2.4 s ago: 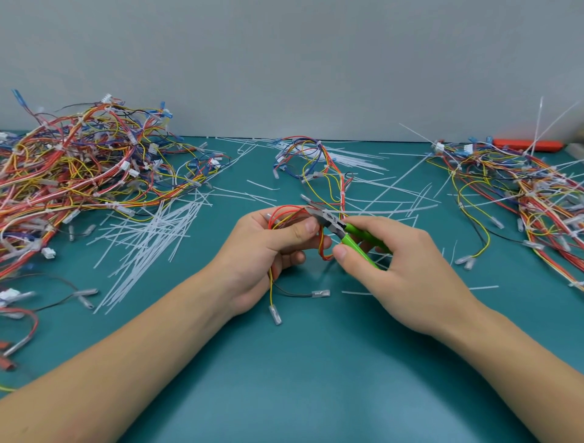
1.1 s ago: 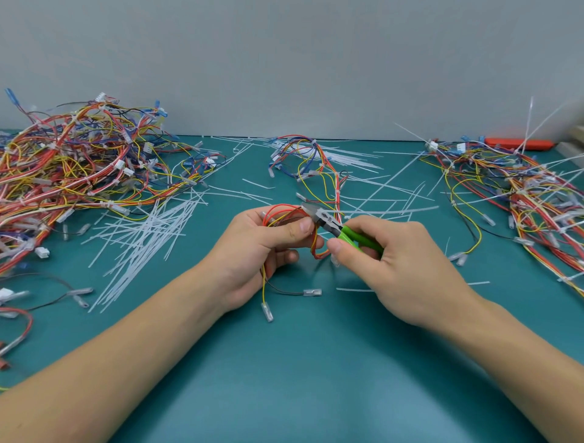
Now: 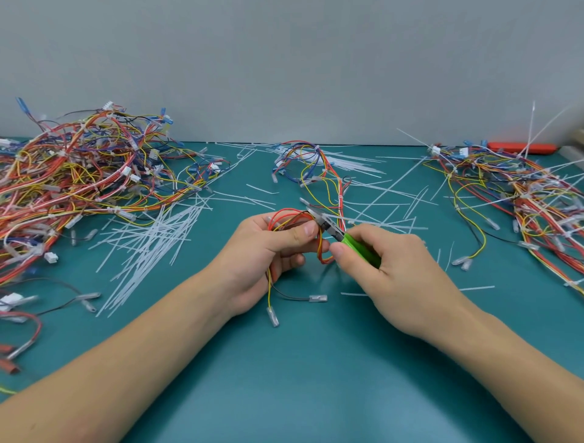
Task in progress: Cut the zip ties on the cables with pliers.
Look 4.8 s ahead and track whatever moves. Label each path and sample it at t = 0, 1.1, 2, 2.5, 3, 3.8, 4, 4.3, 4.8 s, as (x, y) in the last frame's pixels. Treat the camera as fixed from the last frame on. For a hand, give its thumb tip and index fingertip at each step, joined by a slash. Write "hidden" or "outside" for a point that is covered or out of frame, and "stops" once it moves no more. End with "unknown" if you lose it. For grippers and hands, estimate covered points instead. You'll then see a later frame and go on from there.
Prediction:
green-handled cutting pliers: (341, 236) (350, 219) (381, 224) (387, 217) (360, 231) (354, 223) (350, 225) (441, 179) (346, 235)
red and yellow wire harness: (340, 219) (341, 236) (349, 228) (352, 230) (350, 235) (334, 229) (328, 232) (307, 216) (309, 211)
left hand: (317, 227)/(318, 221) (319, 225)/(321, 222) (298, 214)/(302, 218) (301, 226)/(296, 239) (307, 284)/(328, 302) (334, 229)/(329, 244) (328, 236)/(333, 248) (306, 216)/(314, 218) (303, 217)/(312, 209)
right hand: (336, 244)/(340, 261) (344, 227)/(351, 252) (387, 246)/(382, 236) (389, 239)/(385, 228) (365, 249)/(358, 236) (349, 240)/(344, 224) (352, 247)/(343, 224) (406, 189)/(417, 179) (332, 246)/(343, 252)

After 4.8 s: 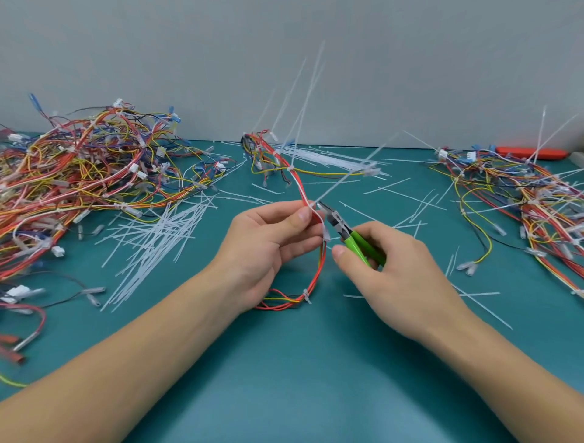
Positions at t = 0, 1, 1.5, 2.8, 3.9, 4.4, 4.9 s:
green-handled cutting pliers: (349, 237) (345, 232) (349, 236) (348, 239) (348, 230) (348, 225) (353, 230)
red and yellow wire harness: (313, 212) (317, 216) (321, 220) stops
left hand: (308, 217)/(317, 210) (321, 222)/(328, 218) (325, 228)/(324, 223) (325, 224)/(323, 218) (329, 226)/(326, 221) (326, 224)/(325, 216) (324, 227)/(329, 220)
right hand: (335, 248)/(347, 254) (343, 236)/(333, 246) (347, 234)/(345, 256) (341, 247)/(346, 261) (367, 217)/(372, 261) (359, 225)/(353, 242) (367, 214)/(373, 255)

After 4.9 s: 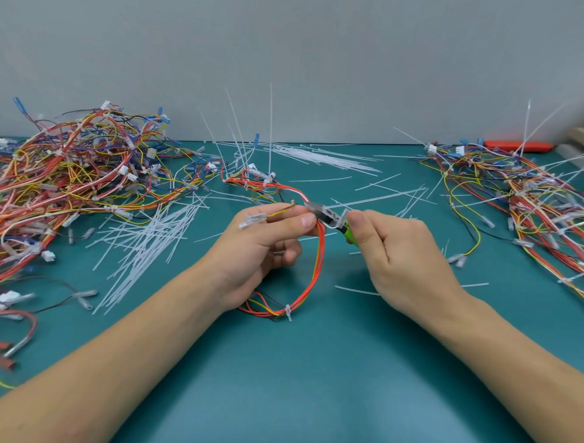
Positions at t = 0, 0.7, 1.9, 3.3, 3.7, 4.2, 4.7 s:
green-handled cutting pliers: (342, 226) (341, 222) (347, 232) (377, 203) (358, 221) (392, 196) (409, 182)
red and yellow wire harness: (317, 217) (313, 224) (317, 225) (326, 231) (334, 239) (362, 219) (369, 199)
left hand: (314, 223)/(319, 217) (312, 231)/(317, 233) (312, 233)/(317, 229) (323, 236)/(321, 222) (330, 249)/(315, 237) (299, 238)/(304, 234) (235, 240)/(260, 205)
right hand: (356, 210)/(364, 250) (352, 215)/(340, 226) (362, 210)/(374, 251) (377, 192)/(362, 227) (335, 250)/(337, 242) (358, 227)/(362, 215) (393, 199)/(370, 197)

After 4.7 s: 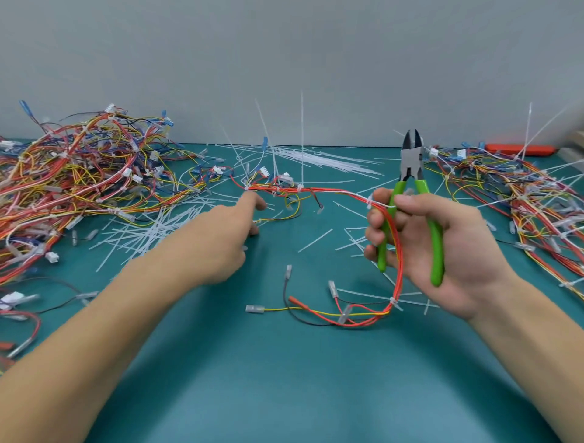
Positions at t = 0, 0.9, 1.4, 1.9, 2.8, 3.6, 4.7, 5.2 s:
green-handled cutting pliers: (411, 185) (355, 227) (356, 223) (351, 231) (347, 236) stops
red and yellow wire harness: (371, 203) (335, 256) (324, 261) (332, 267) (323, 269) stops
left hand: (237, 243)/(263, 207) (274, 198)/(285, 200) (286, 197)/(291, 198) (311, 215)/(314, 225) (314, 225)/(323, 228) (315, 227)/(323, 229) (314, 226)/(320, 232) (315, 228)/(327, 229)
right hand: (395, 203)/(372, 200) (343, 250)/(325, 251) (352, 232)/(345, 245) (339, 238)/(350, 248) (337, 239)/(355, 257) (338, 235)/(360, 260) (335, 237)/(360, 259) (336, 244)/(332, 237)

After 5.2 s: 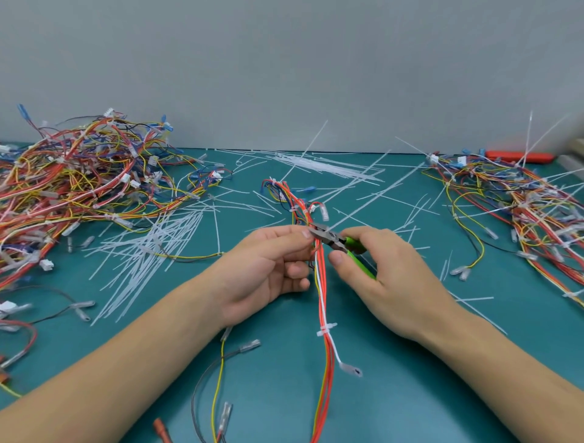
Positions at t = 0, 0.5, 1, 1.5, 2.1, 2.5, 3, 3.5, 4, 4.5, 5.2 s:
right hand: (337, 253)/(333, 245) (339, 247)/(363, 267) (337, 254)/(337, 245) (339, 251)/(359, 266) (338, 253)/(333, 251) (335, 249)/(358, 268) (338, 254)/(330, 245) (340, 246)/(351, 266) (334, 253)/(330, 236) (336, 246)/(352, 259) (337, 249)/(333, 241)

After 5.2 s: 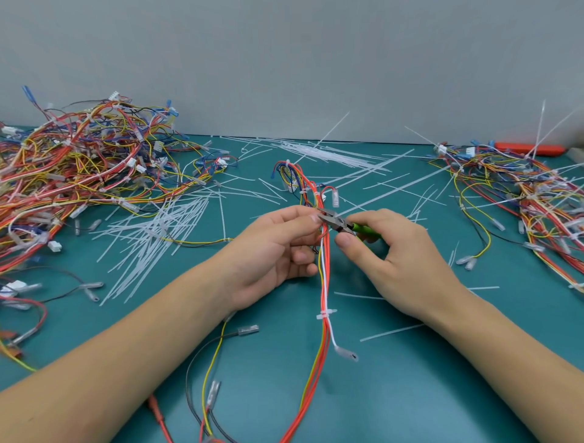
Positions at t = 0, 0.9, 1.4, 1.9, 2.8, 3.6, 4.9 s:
right hand: (344, 235)/(339, 228) (338, 239)/(340, 223) (339, 233)/(352, 247) (334, 233)/(337, 225) (349, 236)/(369, 253) (346, 246)/(344, 230) (346, 239)/(363, 253)

